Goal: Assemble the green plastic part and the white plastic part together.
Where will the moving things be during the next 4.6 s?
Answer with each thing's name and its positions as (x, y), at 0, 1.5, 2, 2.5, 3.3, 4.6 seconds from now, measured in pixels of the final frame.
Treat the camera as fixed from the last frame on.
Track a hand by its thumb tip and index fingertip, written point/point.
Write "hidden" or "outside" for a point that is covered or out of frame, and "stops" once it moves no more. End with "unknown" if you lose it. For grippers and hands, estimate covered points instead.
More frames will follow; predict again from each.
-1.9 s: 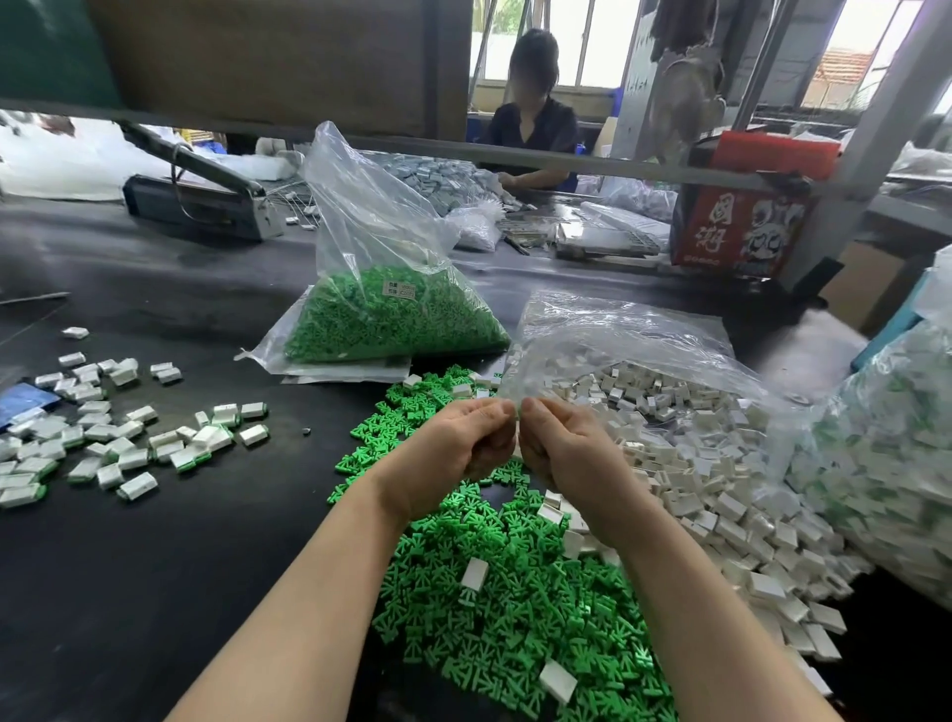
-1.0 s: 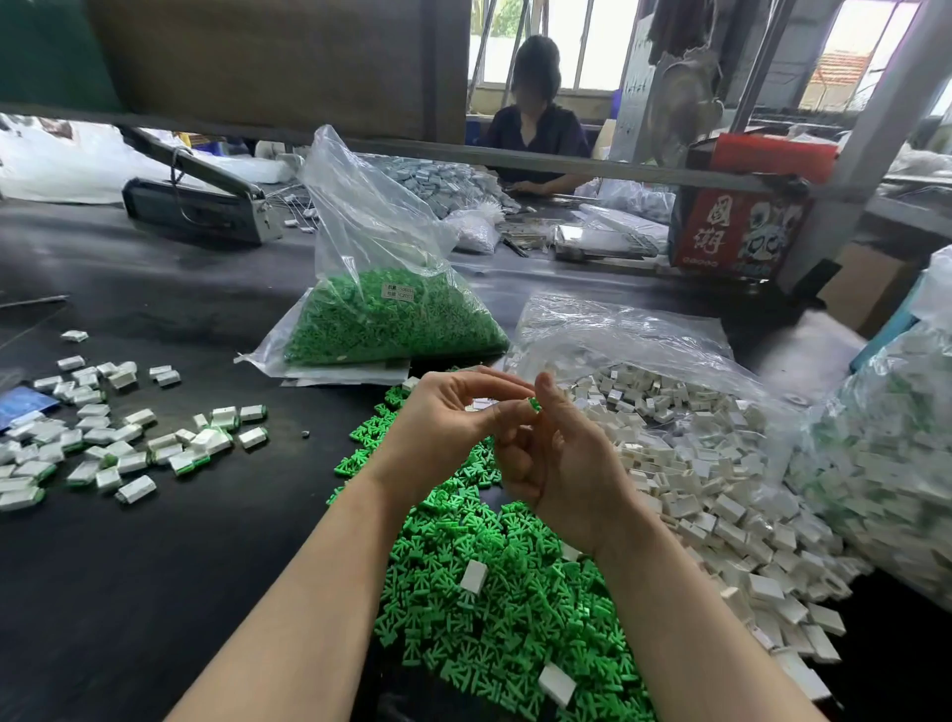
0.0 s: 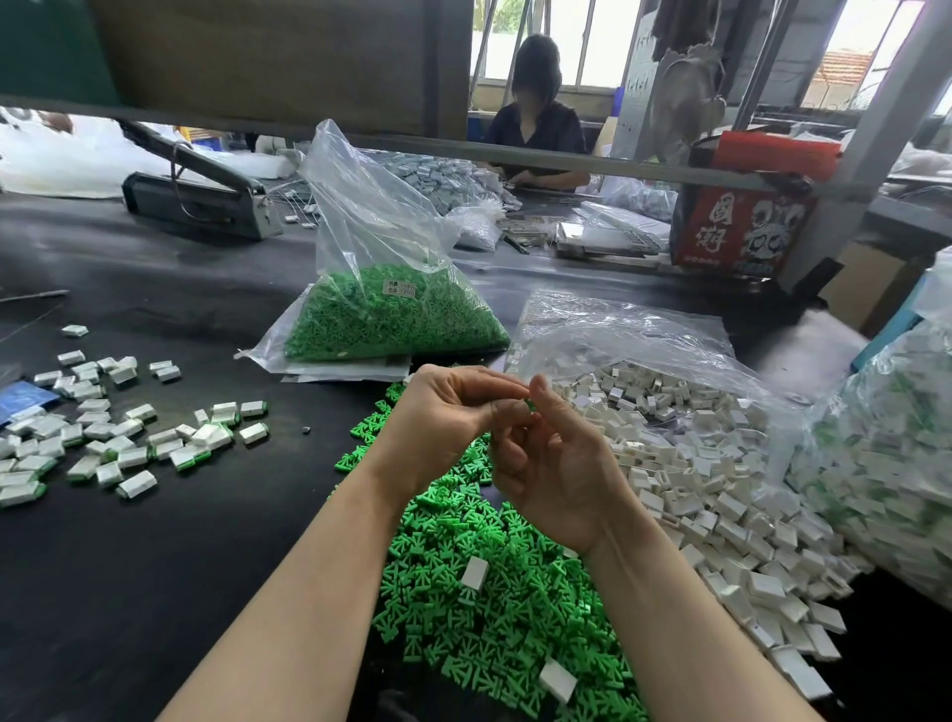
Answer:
white plastic housing: hidden hidden hidden (501, 421) hidden (514, 380)
green plastic clip: (531, 402) (527, 381) hidden hidden hidden (534, 385)
left hand: (528, 410)/(537, 396) (515, 385)/(526, 379) (522, 391)/(533, 391) (524, 391)/(529, 388) (530, 405)/(539, 396) (527, 392)/(539, 374)
right hand: (528, 379)/(495, 408) (527, 373)/(509, 409) (519, 378)/(487, 382) (523, 381)/(492, 429) (511, 400)/(492, 422) (535, 374)/(511, 414)

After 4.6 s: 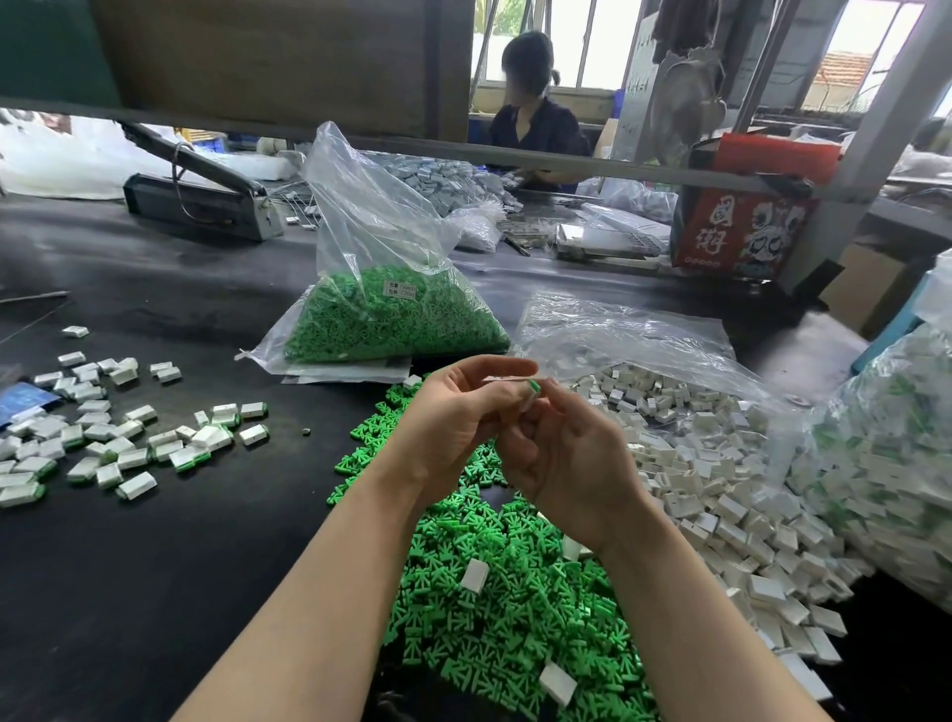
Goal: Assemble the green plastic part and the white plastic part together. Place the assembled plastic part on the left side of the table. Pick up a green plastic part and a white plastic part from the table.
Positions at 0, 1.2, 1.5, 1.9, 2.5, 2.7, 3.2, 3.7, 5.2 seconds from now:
white plastic housing: (515, 383) (298, 427) (262, 435) stops
white plastic housing: hidden hidden hidden hidden (486, 407) (481, 374) (463, 369) (487, 389) (516, 395)
left hand: (527, 394)/(539, 376) (267, 434)/(281, 418) (415, 394)/(423, 395) (493, 460)/(501, 448) (487, 397)/(484, 402) (460, 373)/(478, 369) (458, 371)/(464, 352) (486, 397)/(489, 379) (530, 407)/(522, 395)
right hand: (535, 376)/(511, 416) (529, 449)/(522, 451) (515, 446)/(522, 428) (504, 461)/(511, 439) (512, 429)/(511, 421) (460, 511)/(466, 480) (492, 461)/(498, 453) (521, 411)/(520, 390) (528, 393)/(529, 386)

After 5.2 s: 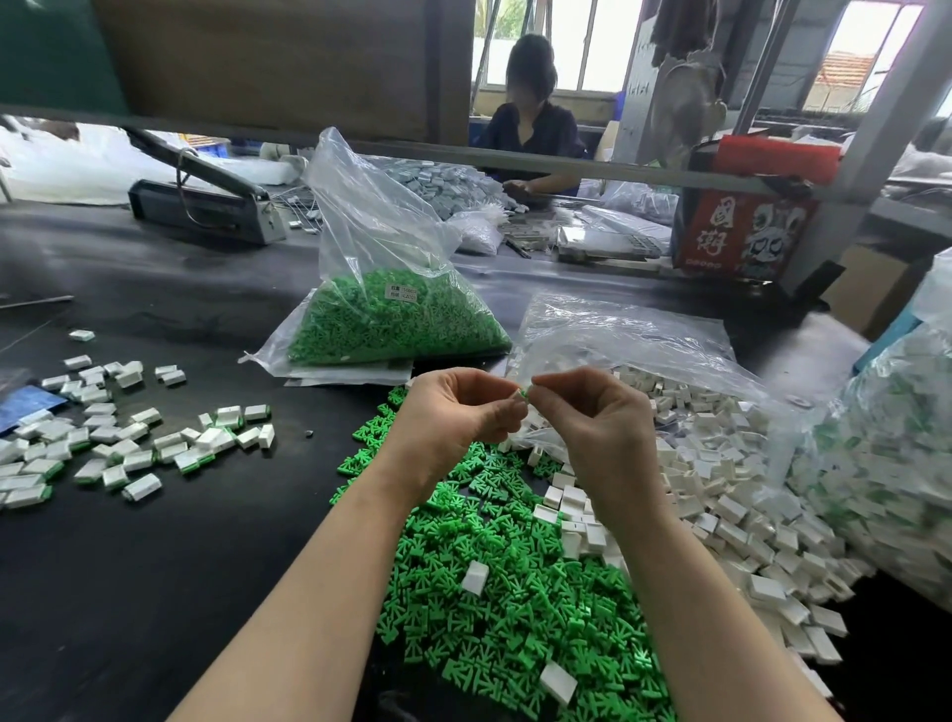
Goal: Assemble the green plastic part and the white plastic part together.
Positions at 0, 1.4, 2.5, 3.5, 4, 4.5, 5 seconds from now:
left hand: (529, 408)/(522, 397) (528, 404)/(562, 409) (516, 411)/(542, 405) (530, 388)/(536, 381) (524, 390)/(533, 388) (523, 394)/(538, 396) (517, 397)/(542, 390)
right hand: (528, 394)/(529, 387) (538, 393)/(534, 433) (519, 415)/(516, 433) (542, 375)/(505, 410) (535, 382)/(506, 412) (527, 384)/(499, 409) (541, 380)/(501, 418)

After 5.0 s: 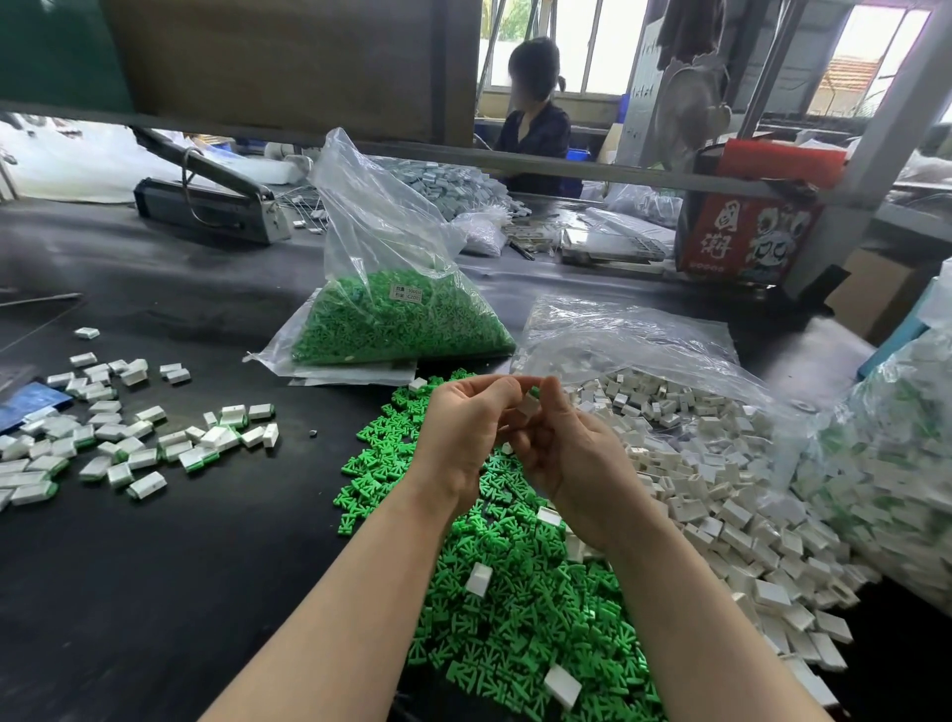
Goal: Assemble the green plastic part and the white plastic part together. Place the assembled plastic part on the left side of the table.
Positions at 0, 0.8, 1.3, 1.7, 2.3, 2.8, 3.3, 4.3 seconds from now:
left hand: (523, 399)/(548, 392) (524, 398)/(532, 410) (516, 411)/(527, 427) (517, 407)/(527, 419) (526, 415)/(532, 425) (521, 406)/(528, 435) (528, 403)/(546, 400) (252, 430)/(231, 429)
right hand: (547, 382)/(507, 420) (525, 395)/(496, 433) (517, 396)/(501, 445) (516, 397)/(493, 439) (512, 406)/(500, 436) (530, 387)/(506, 430) (551, 380)/(526, 426) (510, 477)/(525, 479)

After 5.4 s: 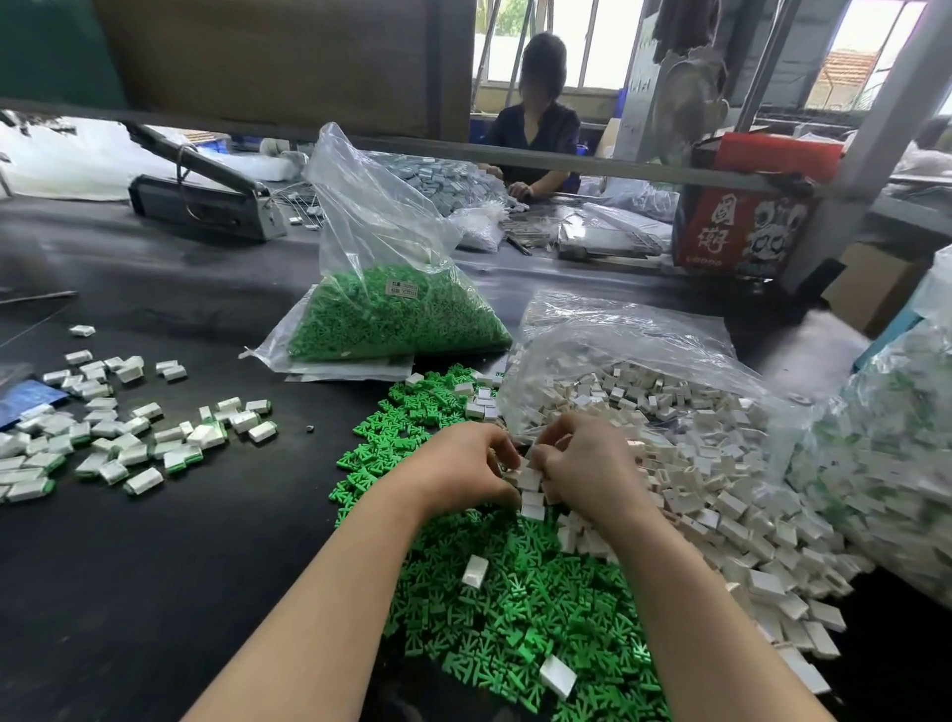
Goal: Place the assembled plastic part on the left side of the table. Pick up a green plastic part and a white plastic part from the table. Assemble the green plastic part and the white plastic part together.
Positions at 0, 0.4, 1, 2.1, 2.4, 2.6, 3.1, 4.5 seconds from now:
white plastic housing: hidden (510, 467) (515, 396) (504, 369) (516, 373) (505, 364) (516, 372) (537, 383)
left hand: (525, 500)/(522, 468) (530, 481)/(517, 459) (532, 415)/(524, 384) (521, 385)/(514, 360) (517, 367)/(515, 357) (501, 356)/(508, 367) (510, 369)/(517, 371) (545, 387)/(536, 382)
right hand: (535, 445)/(535, 446) (542, 426)/(541, 418) (547, 385)/(551, 370) (536, 393)/(537, 385) (554, 381)/(545, 353) (558, 379)/(547, 362) (565, 369)/(562, 359) (550, 381)/(552, 364)

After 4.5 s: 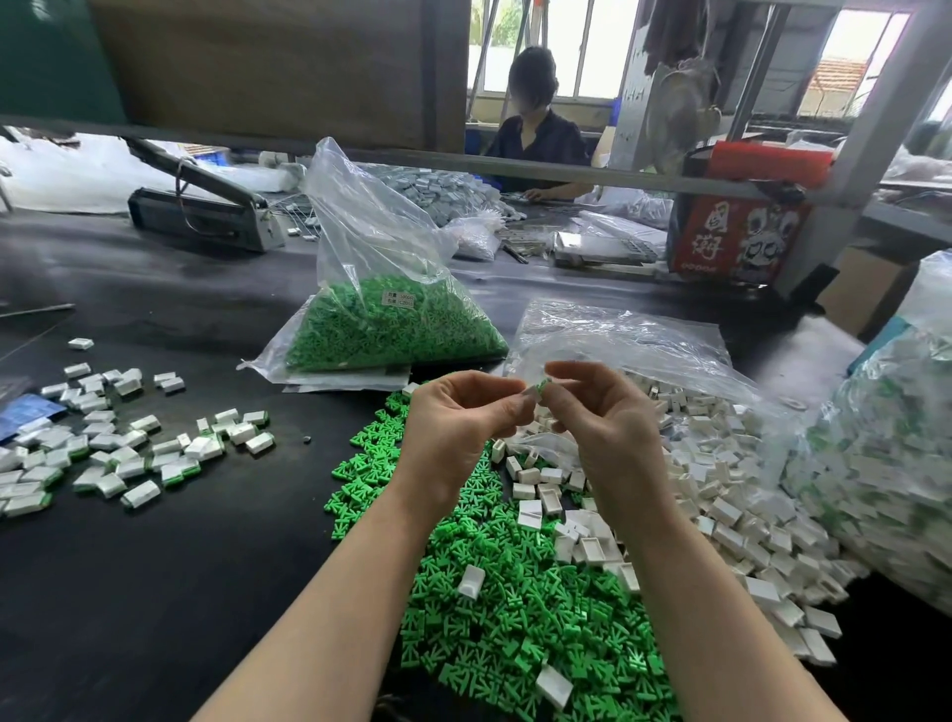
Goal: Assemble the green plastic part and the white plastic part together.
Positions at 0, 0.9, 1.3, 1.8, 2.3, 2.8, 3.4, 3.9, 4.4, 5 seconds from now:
white plastic housing: (531, 393) (524, 408) (525, 409) (523, 408) (518, 405) (518, 409) (518, 408) (527, 413) stops
green plastic clip: (541, 387) (532, 403) (531, 404) (529, 404) (528, 405) (525, 410) (523, 405) (533, 407) hidden hidden
left hand: (539, 397)/(530, 391) (524, 414)/(523, 405) (523, 417)/(523, 404) (523, 415)/(520, 404) (516, 409)/(513, 399) (514, 412)/(513, 403) (516, 405)/(512, 399) (524, 403)/(548, 431) (526, 401)/(539, 427) (528, 408)/(552, 427)
right hand: (544, 390)/(546, 373) (531, 404)/(542, 437) (528, 408)/(542, 440) (527, 407)/(537, 439) (510, 417)/(522, 432) (509, 421)/(523, 436) (525, 402)/(527, 437) (540, 397)/(540, 435) (539, 394)/(532, 435) (538, 399)/(540, 443)

